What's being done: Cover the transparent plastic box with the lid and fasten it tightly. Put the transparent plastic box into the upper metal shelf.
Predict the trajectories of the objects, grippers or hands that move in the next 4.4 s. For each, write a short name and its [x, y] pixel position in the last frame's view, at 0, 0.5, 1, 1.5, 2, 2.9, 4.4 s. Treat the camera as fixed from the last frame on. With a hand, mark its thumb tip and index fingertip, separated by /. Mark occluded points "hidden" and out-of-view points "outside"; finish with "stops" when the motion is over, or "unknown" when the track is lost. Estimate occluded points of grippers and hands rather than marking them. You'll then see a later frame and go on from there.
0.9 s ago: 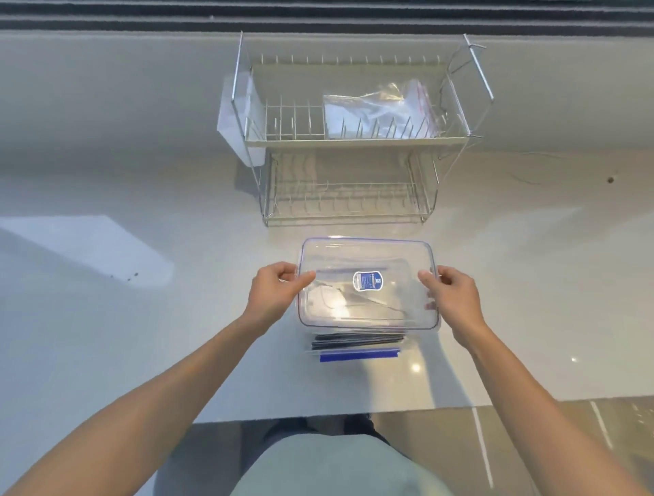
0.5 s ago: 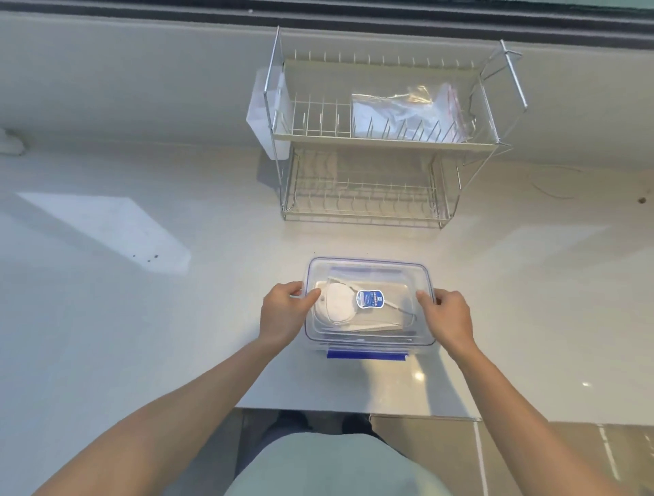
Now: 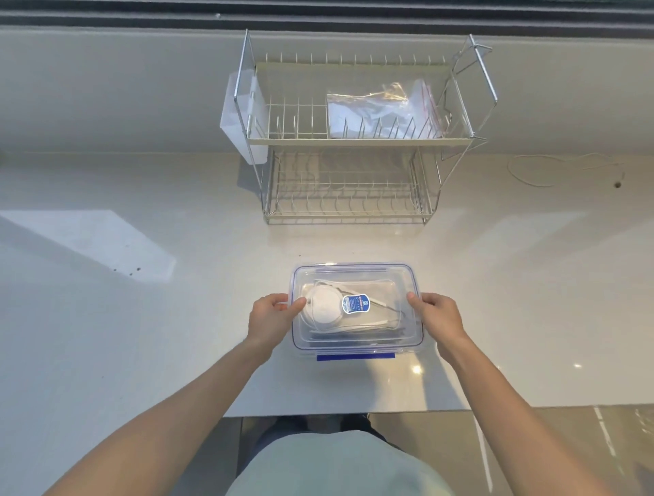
clear plastic lid with blue label: [356, 306] [358, 306] [357, 307] [357, 306] [357, 304] [355, 301] [350, 168]
transparent plastic box with blue clips: [356, 312] [356, 312] [356, 314] [356, 312] [356, 309] [354, 307] [350, 174]
left hand: [304, 298]/[291, 302] [328, 279]/[309, 246] [350, 274]/[335, 260] [346, 270]/[345, 257] [342, 265]/[336, 249] [316, 280]/[300, 262] [307, 178]/[289, 173]
right hand: [409, 294]/[413, 315] [404, 319]/[410, 333] [387, 335]/[378, 343] [381, 337]/[378, 351] [386, 328]/[382, 353] [346, 333]/[342, 346] [400, 177]/[410, 177]

